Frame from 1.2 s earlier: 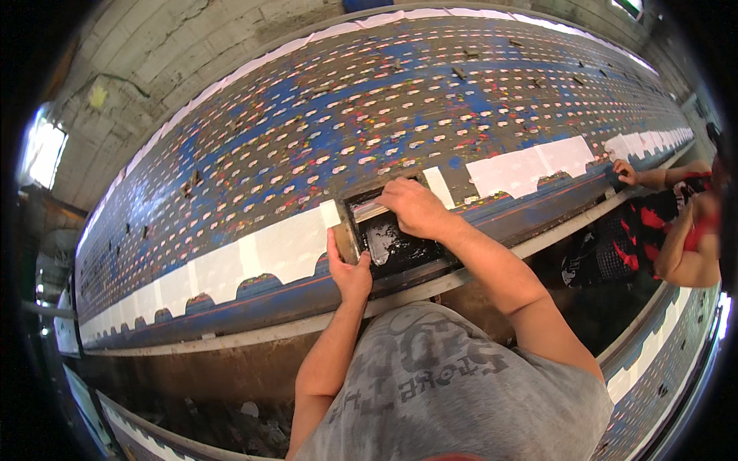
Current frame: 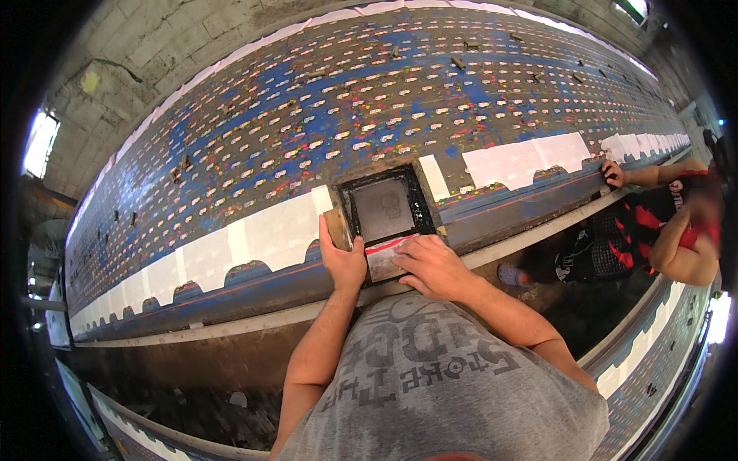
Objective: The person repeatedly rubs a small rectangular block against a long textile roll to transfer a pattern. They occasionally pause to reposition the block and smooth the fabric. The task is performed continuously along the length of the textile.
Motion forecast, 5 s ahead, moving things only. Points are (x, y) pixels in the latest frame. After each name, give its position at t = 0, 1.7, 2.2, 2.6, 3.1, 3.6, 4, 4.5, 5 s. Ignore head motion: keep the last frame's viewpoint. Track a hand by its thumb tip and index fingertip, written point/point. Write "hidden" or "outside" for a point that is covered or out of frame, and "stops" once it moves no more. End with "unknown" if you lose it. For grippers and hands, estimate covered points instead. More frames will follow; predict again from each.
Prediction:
wooden screen-printing frame: (386, 219) (221, 303) stops
metal squeegee with red stripe: (390, 258) (241, 324) (232, 321) stops
pale pink fabric piece: (502, 165) (502, 165) (502, 165) (502, 165) (497, 167) (494, 169) (507, 228) (398, 239) (385, 198)
left hand: (358, 237)/(320, 214) (206, 334)/(188, 337) (180, 348)/(159, 355) (185, 343)/(164, 345) (295, 306)/(294, 295) (454, 223)/(461, 208) (471, 218)/(475, 212) (341, 237)/(340, 236) (330, 203)/(322, 193)
right hand: (407, 278)/(396, 259) (409, 253)/(412, 231) (410, 249)/(412, 225) (414, 242)/(417, 224) (520, 168)/(522, 163) (518, 155)/(520, 152) (520, 224)/(515, 213) (449, 212)/(449, 208) (427, 173)/(432, 176)

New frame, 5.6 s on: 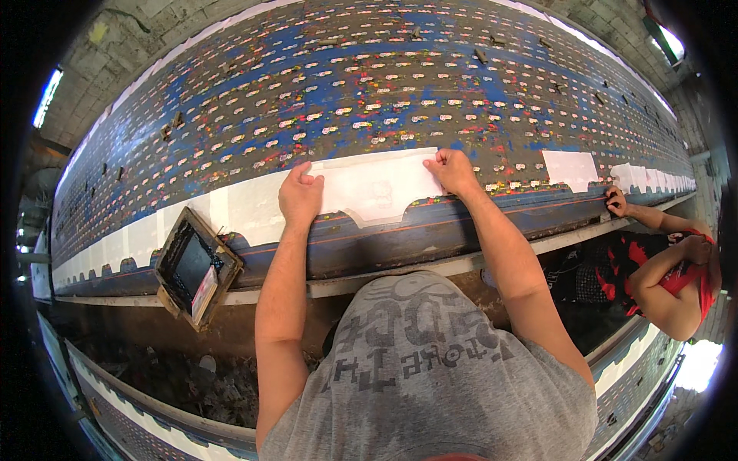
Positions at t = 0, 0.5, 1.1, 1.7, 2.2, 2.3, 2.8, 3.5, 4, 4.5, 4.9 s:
pale pink fabric piece: (376, 186) (375, 185) (375, 184) (374, 185) (376, 183) (374, 183) (375, 184) (375, 181) (462, 182) (501, 171) (500, 171)
left hand: (320, 179)/(307, 166) (321, 177)/(308, 167) (320, 179)/(308, 167) (322, 175)/(309, 167) (311, 169)/(310, 164) (311, 170)/(310, 164) (325, 181)/(311, 164) (317, 178)/(308, 161) (404, 165)/(397, 146) (448, 157)/(446, 147) (446, 161)/(442, 151)
right hand: (424, 162)/(436, 170) (425, 162)/(435, 171) (428, 165)/(435, 170) (426, 162)/(436, 169) (449, 148)/(440, 163) (452, 149)/(442, 160) (433, 172)/(441, 154) (430, 172)/(436, 156) (506, 174)/(508, 169) (536, 174)/(534, 161) (534, 173)/(533, 160)

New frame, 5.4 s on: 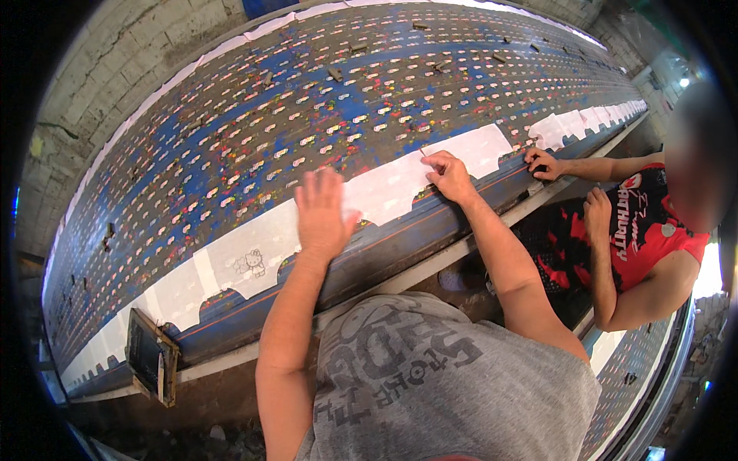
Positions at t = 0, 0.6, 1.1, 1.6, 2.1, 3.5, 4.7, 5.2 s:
wooden screen-printing frame: (153, 356) (153, 356) (153, 356) (153, 356) (153, 356) (106, 401) (97, 433) (92, 429)
metal squeegee with red stripe: (161, 377) (161, 377) (161, 377) (161, 377) (161, 377) (116, 416) (97, 435) (91, 430)
pale pink fabric piece: (379, 191) (373, 194) (377, 191) (365, 196) (365, 196) hidden hidden hidden
left hand: (353, 213)/(333, 179) (418, 234)/(404, 191) (390, 232)/(368, 192) (375, 252)/(353, 213) (193, 373)/(170, 375) (118, 425)/(117, 420) (111, 448)/(110, 444) (102, 447)/(100, 442)
right hand: (428, 175)/(422, 161) (430, 173)/(423, 159) (387, 202)/(391, 174) (375, 213)/(376, 180) (281, 285)/(267, 282) (108, 377)/(106, 367) (85, 414)/(90, 417) (82, 411)/(90, 415)

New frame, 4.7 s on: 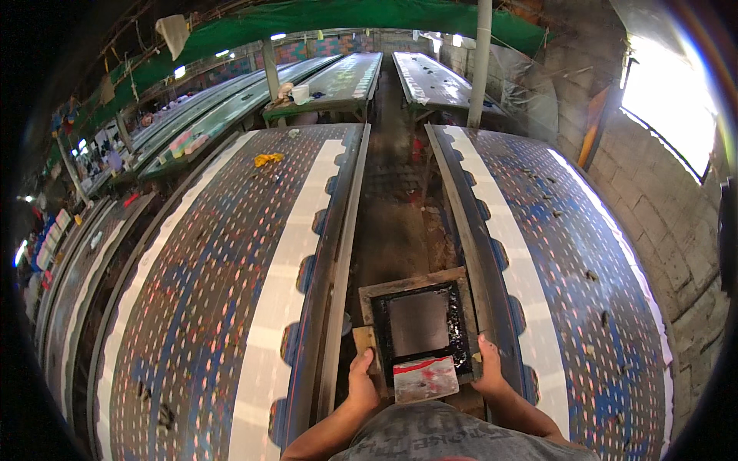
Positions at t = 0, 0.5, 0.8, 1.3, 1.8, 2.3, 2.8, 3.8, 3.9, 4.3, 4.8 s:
wooden screen-printing frame: (419, 330) (406, 223) (386, 191) (403, 149) (403, 125) (385, 108) (364, 107) (308, 108) (300, 109) (272, 123) (244, 127)
metal squeegee with red stripe: (426, 379) (413, 246) (394, 202) (406, 154) (406, 126) (389, 109) (374, 104) (321, 103) (314, 104) (285, 113) (256, 115)
left hand: (368, 351)/(378, 343) (364, 229)/(375, 228) (353, 197)/(364, 198) (377, 147)/(384, 150) (381, 122)/(388, 125) (369, 110)/(372, 113) (357, 111)/(358, 112) (311, 110)/(308, 112) (304, 110)/(301, 112) (279, 122)/(276, 126) (250, 123)/(247, 128)
right hand: (477, 338)/(462, 342) (448, 225)/(433, 239) (422, 186)/(409, 195) (432, 148)/(424, 158) (426, 126)/(416, 132) (402, 103)/(395, 108) (376, 99)/(371, 106) (310, 100)/(308, 106) (302, 103)/(300, 108) (271, 115)/(271, 120) (242, 121)/(244, 126)

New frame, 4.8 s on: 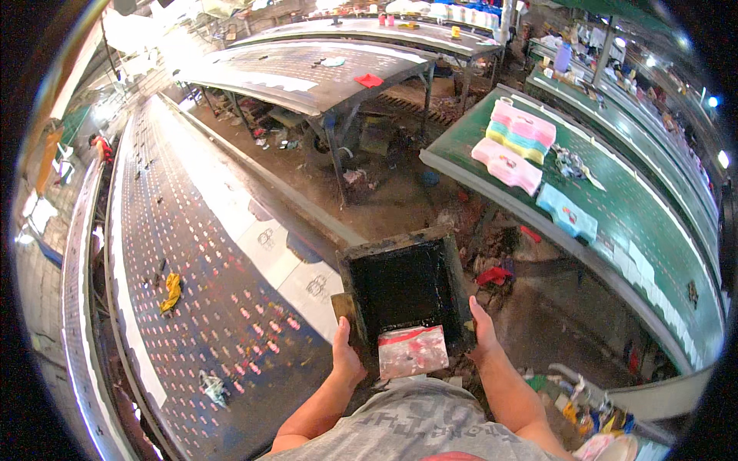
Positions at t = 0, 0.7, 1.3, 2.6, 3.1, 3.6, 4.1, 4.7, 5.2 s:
wooden screen-printing frame: (404, 300) (431, 198) (377, 177) (242, 112) (210, 115) (177, 132) (185, 145) stops
metal squeegee with red stripe: (413, 352) (449, 232) (412, 192) (257, 114) (222, 114) (191, 127) (197, 137) (197, 131) (194, 132)
left hand: (339, 315)/(365, 306) (388, 223)/(398, 217) (360, 206)/(360, 200) (226, 123)/(232, 122) (204, 119)/(197, 128) (181, 135)/(170, 145) (191, 145)/(184, 153) stops
right hand: (467, 296)/(448, 301) (471, 184)/(452, 196) (396, 152)/(392, 167) (262, 99)/(255, 108) (226, 101)/(222, 110) (186, 117)/(183, 124) (193, 134)/(190, 139) (198, 126)/(192, 129) (197, 128)/(192, 130)

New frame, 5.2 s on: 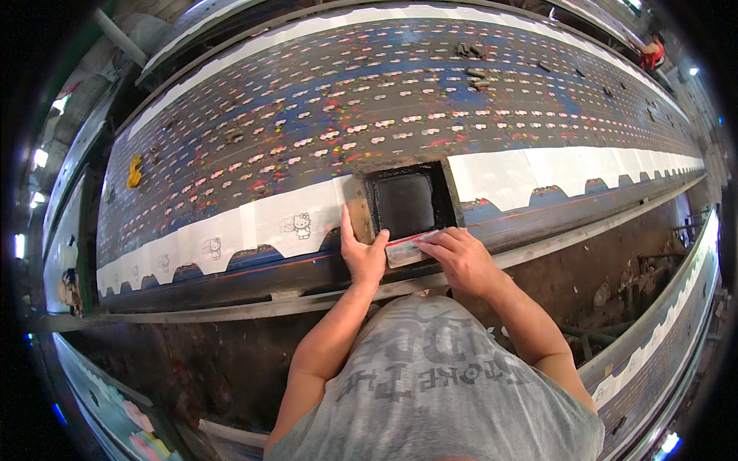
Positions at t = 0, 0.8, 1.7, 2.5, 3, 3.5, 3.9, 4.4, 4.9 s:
wooden screen-printing frame: (407, 210) (406, 221) (407, 214) (504, 194) (501, 192) (505, 199) (502, 193) (517, 189) (569, 183)
metal squeegee with red stripe: (412, 249) (396, 176) (415, 255) (513, 233) (514, 227) (500, 166) (513, 221) (526, 231) (575, 215)
left hand: (384, 232)/(344, 205) (362, 225)/(340, 205) (378, 231)/(341, 203) (475, 213)/(445, 184) (478, 212)/(447, 184) (474, 208)/(450, 185) (476, 207)/(450, 185) (490, 212)/(465, 179) (547, 199)/(528, 171)
right hand: (439, 260)/(422, 245) (418, 181)/(400, 172) (436, 265)/(431, 246) (540, 239)/(541, 224) (530, 232)/(521, 222) (516, 172)/(501, 162) (527, 232)/(514, 218) (555, 227)/(556, 215) (596, 222)/(597, 211)

